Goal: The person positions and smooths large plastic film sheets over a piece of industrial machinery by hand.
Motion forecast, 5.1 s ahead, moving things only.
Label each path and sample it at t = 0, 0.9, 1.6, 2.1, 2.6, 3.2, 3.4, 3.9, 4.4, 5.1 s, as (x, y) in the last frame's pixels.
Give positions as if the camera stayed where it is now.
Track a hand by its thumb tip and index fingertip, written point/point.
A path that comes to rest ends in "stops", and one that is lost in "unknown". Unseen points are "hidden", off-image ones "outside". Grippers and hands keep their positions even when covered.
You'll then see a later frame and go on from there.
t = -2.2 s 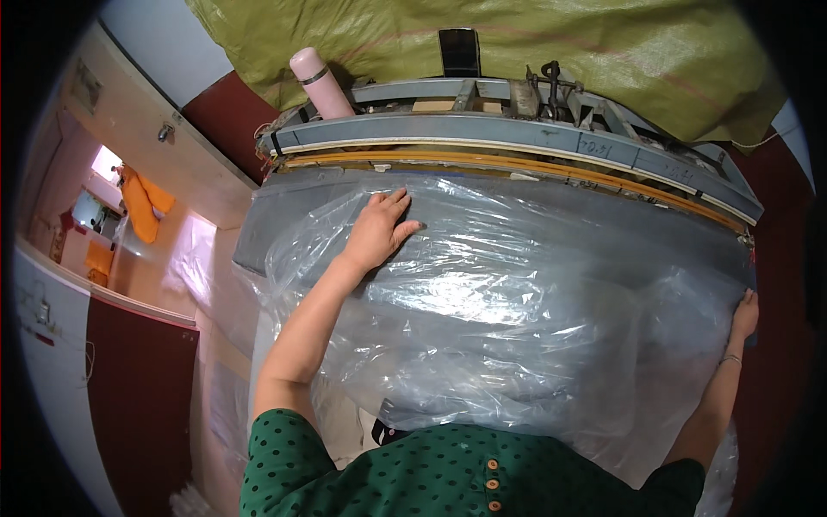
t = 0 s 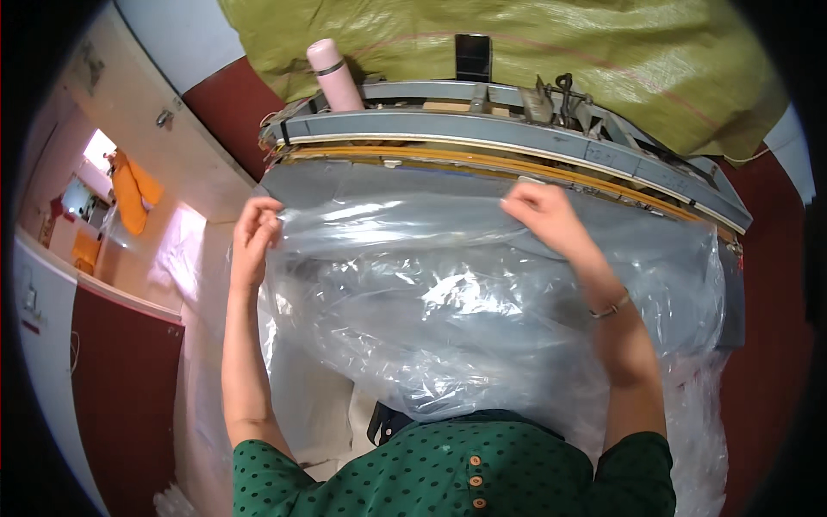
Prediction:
large clear plastic film sheet: (478, 310) (522, 340) (548, 346) (548, 344) (504, 309) (490, 329) (490, 330) (555, 303) (551, 294) (500, 292)
left hand: (264, 217)/(260, 205) (288, 193)/(279, 180) (569, 392)/(594, 355) (267, 259)/(275, 250) (289, 240)/(307, 216) (382, 242)/(383, 218) (385, 216)/(383, 206) (322, 160)/(325, 164) (312, 151)/(312, 159) (278, 195)/(277, 187)
right hand: (503, 214)/(512, 211) (741, 315)/(741, 320) (744, 316)/(742, 319) (743, 314)/(743, 317) (742, 314)/(743, 318) (743, 313)/(744, 317) (752, 323)/(749, 322) (749, 269)/(750, 273) (722, 235)/(722, 242) (551, 145)/(556, 135)

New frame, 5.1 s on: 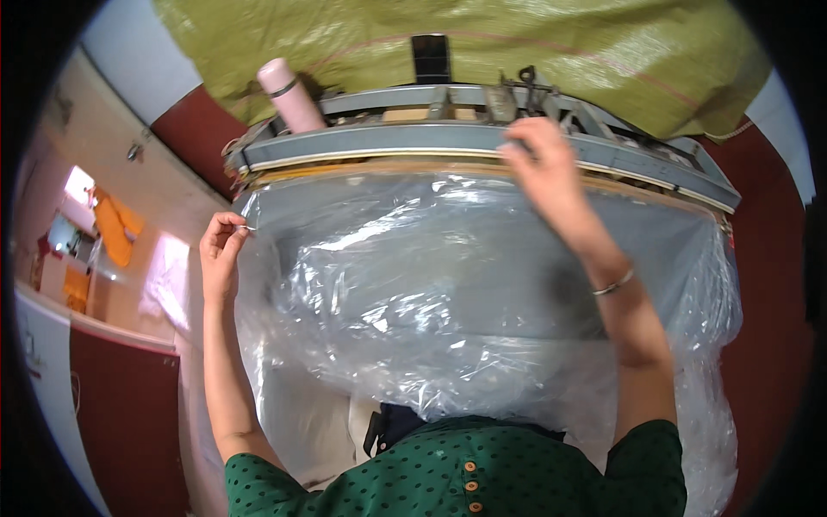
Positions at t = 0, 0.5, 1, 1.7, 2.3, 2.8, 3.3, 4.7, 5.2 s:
large clear plastic film sheet: (478, 304) (498, 332) (502, 340) (532, 344) (529, 322) (531, 327) (518, 331) (528, 304) (554, 313)
left hand: (243, 228)/(242, 220) (291, 362)/(299, 362) (174, 208)/(172, 206) (390, 251)/(405, 245) (447, 327)/(481, 299) (412, 341)/(412, 351) (467, 247)/(462, 238) (297, 173)/(300, 175) (377, 197)/(379, 209)
right hand: (518, 146)/(523, 134) (614, 207)/(619, 209) (750, 297)/(752, 307) (736, 289)/(737, 299) (732, 281)/(736, 289) (735, 284)/(736, 293) (737, 283)/(736, 293) (694, 207)/(697, 206) (742, 260)/(743, 267)

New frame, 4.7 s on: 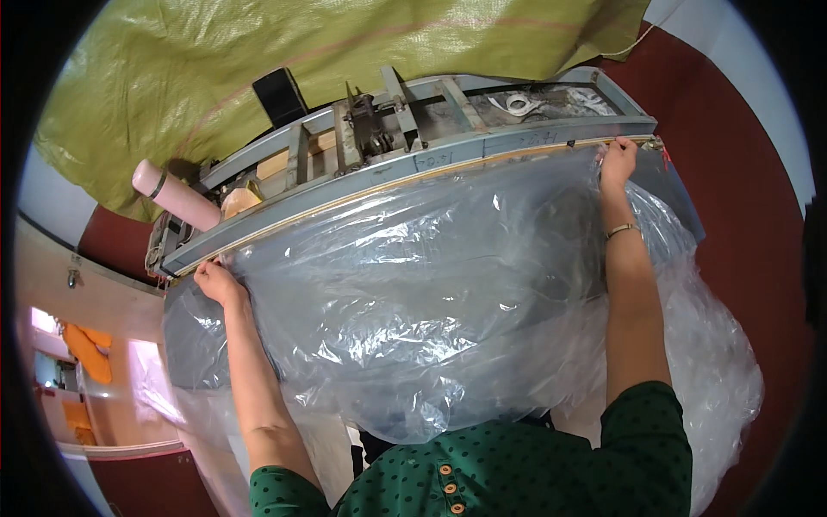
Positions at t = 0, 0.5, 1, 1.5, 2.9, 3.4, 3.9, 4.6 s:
large clear plastic film sheet: (452, 310) (476, 317) (449, 402) (425, 395) (499, 313) (454, 402) (422, 346) (430, 338)
left hand: (206, 258)/(210, 259) (264, 272)/(272, 280) (303, 335)/(306, 335) (279, 356)/(274, 353) (555, 375)/(555, 341) (103, 439)/(102, 428) (319, 366)/(309, 325) (278, 264)/(273, 262)
right hand: (612, 139)/(615, 137) (683, 177)/(687, 183) (339, 327)/(326, 307) (359, 234)/(348, 241) (673, 192)/(675, 199) (670, 190)/(671, 194) (674, 191)/(677, 197) (717, 205)/(709, 201)

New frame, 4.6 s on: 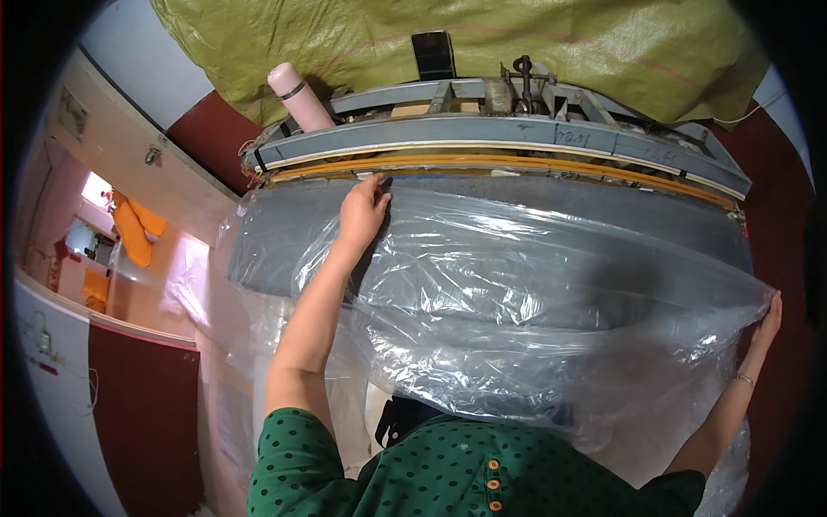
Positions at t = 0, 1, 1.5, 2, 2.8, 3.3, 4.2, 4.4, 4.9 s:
large clear plastic film sheet: (504, 317) (535, 290) (504, 293) (503, 306) (516, 337) (521, 315) (532, 324) (533, 323) (548, 307)
left hand: (389, 196)/(384, 193) (312, 168)/(309, 173) (283, 195)/(280, 193) (310, 289)/(302, 270) (262, 274)/(262, 275) (374, 273)/(373, 234) (398, 191)/(392, 182) (402, 193)/(394, 184) (332, 164)/(338, 169)
right hand: (776, 293)/(771, 287) (726, 204)/(727, 213) (580, 148)/(585, 139) (692, 236)/(695, 242) (730, 271)/(732, 279) (733, 283)/(735, 289) (740, 295)/(740, 304) (752, 307)/(750, 310) (738, 233)/(737, 236)

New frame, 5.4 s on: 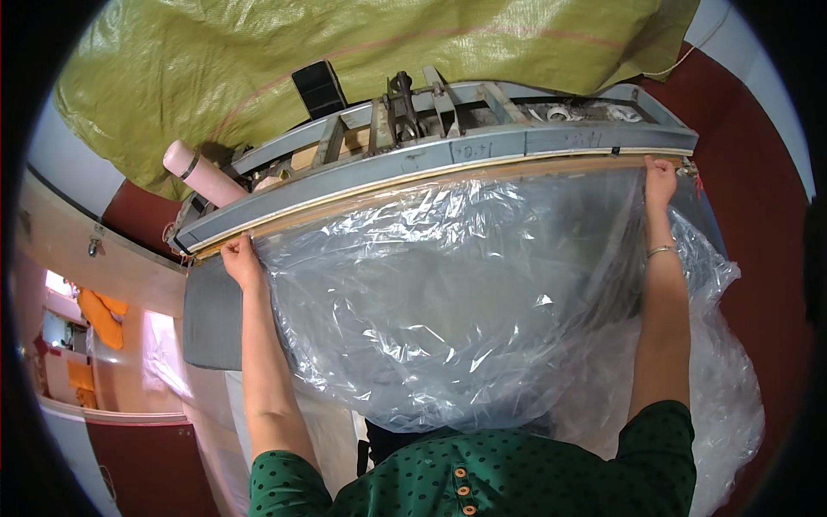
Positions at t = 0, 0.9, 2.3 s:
large clear plastic film sheet: (478, 304) (486, 366) (437, 325)
left hand: (241, 233)/(243, 241) (296, 275)/(295, 275) (233, 307)/(212, 291)
right hand: (652, 157)/(654, 162) (714, 222)/(721, 215) (708, 222)/(710, 228)

